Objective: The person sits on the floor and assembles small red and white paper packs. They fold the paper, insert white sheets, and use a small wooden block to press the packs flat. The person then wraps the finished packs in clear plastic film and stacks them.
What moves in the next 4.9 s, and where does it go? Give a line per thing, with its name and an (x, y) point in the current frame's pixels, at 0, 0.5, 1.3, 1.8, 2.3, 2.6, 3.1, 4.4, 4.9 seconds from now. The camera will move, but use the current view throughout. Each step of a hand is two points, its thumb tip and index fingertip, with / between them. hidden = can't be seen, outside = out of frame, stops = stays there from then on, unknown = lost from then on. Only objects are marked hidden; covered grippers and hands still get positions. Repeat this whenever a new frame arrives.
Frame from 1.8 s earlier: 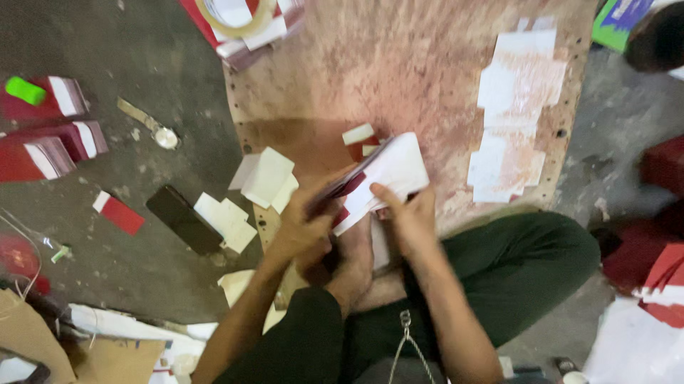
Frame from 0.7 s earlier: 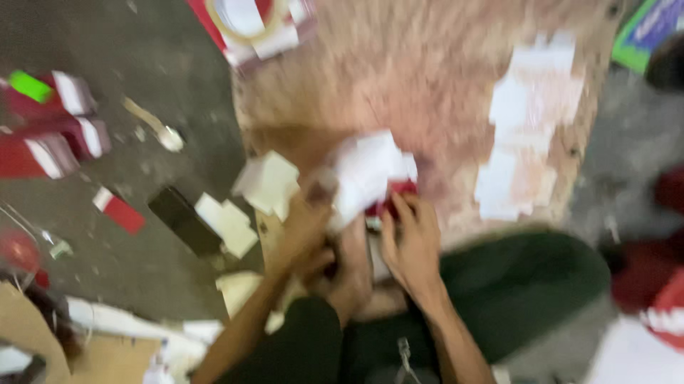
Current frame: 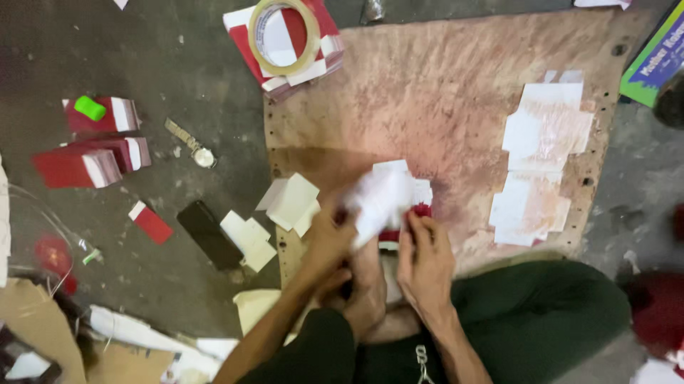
bunch of unfolded red and white paper blanks: (374, 203) (375, 198) (371, 172) (375, 181) (385, 203) (371, 224) (376, 230) (359, 186) (360, 184)
stack of folded red and white paper packs: (413, 211) (415, 212) (416, 197) (411, 199) (406, 200) (403, 201) (405, 200) (405, 209) (406, 208)
left hand: (367, 223)/(358, 195) (377, 231)/(360, 204) (377, 221)/(367, 202) (376, 226)/(367, 202) (371, 235)/(359, 214) (370, 243)/(354, 214) (372, 226)/(353, 193) (346, 204)/(350, 189) (370, 256)/(355, 225)
right hand: (408, 216)/(413, 198) (407, 231)/(416, 217) (404, 227)/(413, 215) (402, 224)/(408, 207) (405, 240)/(414, 224) (400, 235)/(407, 226) (398, 229)/(407, 209) (395, 241)/(403, 224) (399, 239)/(404, 227)

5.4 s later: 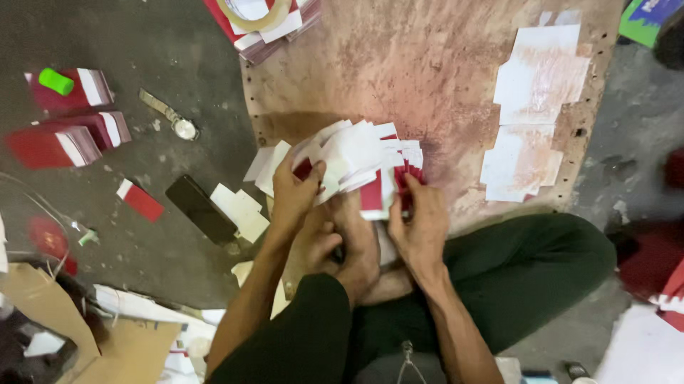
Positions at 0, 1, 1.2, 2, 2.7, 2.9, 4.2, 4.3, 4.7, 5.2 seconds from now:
bunch of unfolded red and white paper blanks: (340, 160) (353, 167) (363, 173) (337, 163) (322, 148) (367, 168) (363, 165) (368, 166) (359, 167) (364, 178)
stack of folded red and white paper packs: (393, 176) (400, 178) (404, 166) (391, 179) (394, 167) (404, 165) (404, 174) (412, 163) (405, 171) (403, 166)
left hand: (331, 187)/(321, 167) (352, 191)/(337, 174) (364, 173)/(342, 148) (325, 163)/(315, 144) (322, 163)/(324, 144) (346, 166)/(343, 153) (358, 168)/(345, 149) (361, 174)/(349, 153) (348, 169)/(343, 162) (347, 183)/(340, 163)
right hand: (399, 209)/(410, 187) (387, 219)/(395, 202) (389, 191)/(397, 171) (419, 241)/(403, 231) (380, 200)/(389, 184) (391, 193)/(399, 173) (393, 199)/(398, 181) (395, 208)/(397, 195) (388, 201)/(397, 179) (386, 196)/(393, 173)

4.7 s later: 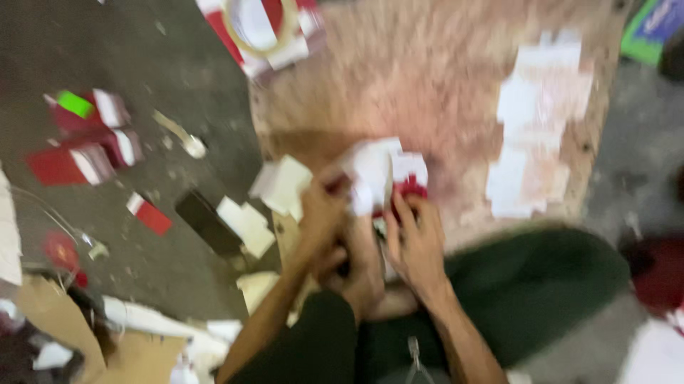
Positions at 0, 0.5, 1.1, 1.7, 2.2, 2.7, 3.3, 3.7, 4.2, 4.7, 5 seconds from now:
bunch of unfolded red and white paper blanks: (361, 176) (366, 187) (357, 175) (372, 182) (349, 177) (349, 164) (366, 179) (346, 186) hidden hidden hidden
stack of folded red and white paper packs: (406, 181) (405, 176) (399, 177) (402, 167) (400, 187) (398, 179) (397, 176) (391, 190) (389, 181) (382, 188) (379, 187)
left hand: (350, 179)/(346, 171) (350, 192)/(343, 172) (344, 178)/(339, 165) (362, 183)/(350, 173) (355, 182)/(356, 173) (351, 182)/(349, 170) (349, 186)/(349, 173) (363, 189)/(363, 179) (379, 200)/(374, 173) (388, 214)/(388, 172) (388, 213)/(375, 151)
right hand: (390, 211)/(399, 188) (387, 206)/(395, 183) (387, 213)/(397, 191) (389, 212)/(396, 196) (396, 212)/(398, 201) (391, 217)/(398, 201) (395, 206)/(402, 195) (400, 201)/(402, 191) (403, 210)/(411, 193) (407, 184)/(419, 158) (405, 174)/(421, 152)

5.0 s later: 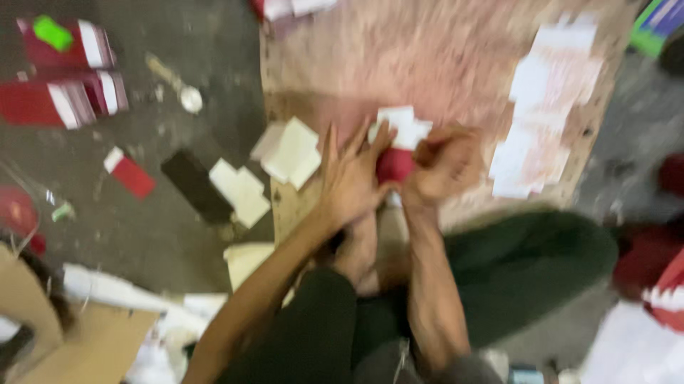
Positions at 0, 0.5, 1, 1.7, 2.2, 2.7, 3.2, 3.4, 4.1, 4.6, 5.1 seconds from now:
stack of folded red and white paper packs: (398, 158) (398, 158) (397, 126) (397, 156) (412, 145) (424, 140) (412, 168) (401, 174) (393, 140) (395, 155) (395, 171)
left hand: (402, 186)/(396, 120) (388, 178)/(400, 115) (343, 126)/(339, 109) (393, 151)/(395, 135) (403, 179)/(410, 98) (399, 174)/(411, 106) (414, 172)/(405, 153) (394, 175)/(389, 144) (403, 177)/(365, 111) (380, 153)/(383, 137) (387, 156)/(383, 135)
right hand: (419, 149)/(438, 127) (397, 182)/(417, 156) (411, 166)/(435, 114) (449, 122)/(452, 109) (519, 171)/(475, 105) (383, 208)/(418, 126) (433, 157)/(443, 130) (449, 137)/(456, 113) (432, 194)/(439, 112) (404, 215)/(465, 162) (404, 169)/(443, 130)

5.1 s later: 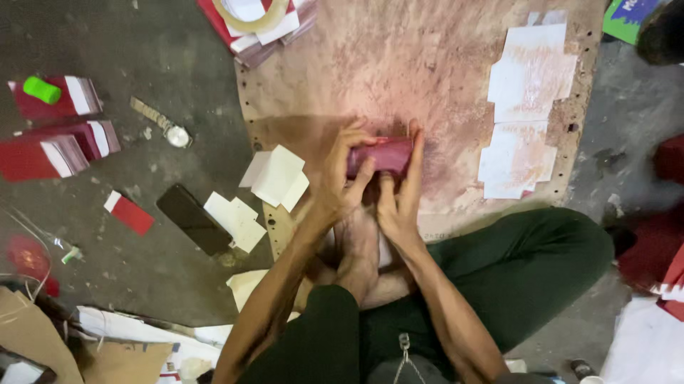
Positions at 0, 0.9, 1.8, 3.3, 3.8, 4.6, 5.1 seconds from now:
stack of folded red and white paper packs: (382, 158) (382, 147) (373, 147) (381, 152) (386, 151) (420, 50) (445, 82)
left hand: (373, 143)/(366, 122) (367, 138)/(372, 130) (368, 149)/(375, 129) (380, 140)/(384, 120) (381, 137)/(379, 111) (363, 91)/(383, 56) (441, 83)/(444, 78)
right hand: (391, 155)/(426, 110) (375, 175)/(382, 140) (385, 158)/(397, 121) (389, 130)/(400, 101) (421, 112)/(426, 76) (453, 50)/outside (426, 99)/(490, 56)

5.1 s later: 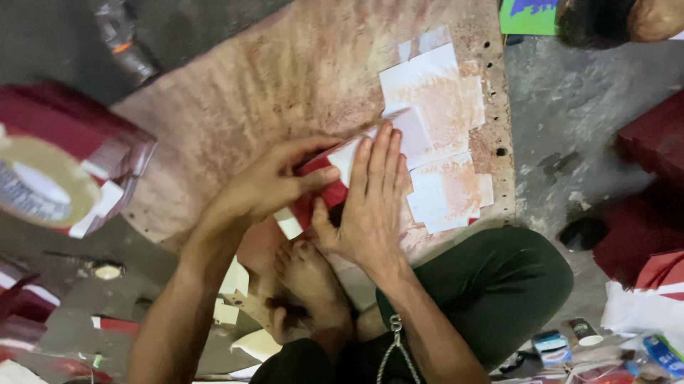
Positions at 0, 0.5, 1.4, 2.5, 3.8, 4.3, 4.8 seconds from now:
stack of folded red and white paper packs: (337, 173) (342, 169) (355, 187) (402, 207) (333, 166) (328, 191) (341, 177)
round dark wooden pressing block: (620, 19) (620, 19) (620, 19) (625, 190) (437, 163) (360, 155) (437, 143)
left hand: (333, 178)/(341, 150) (311, 185)/(283, 160) (347, 209)/(346, 188) (375, 231)/(373, 195) (336, 198)/(290, 161) (347, 205)/(307, 161) (340, 210)/(292, 170)
right hand: (323, 198)/(373, 141) (327, 186)/(377, 141) (467, 149)/(602, 102) (503, 126)/(566, 89) (415, 184)/(423, 152) (351, 199)/(371, 166) (415, 183)/(432, 154)

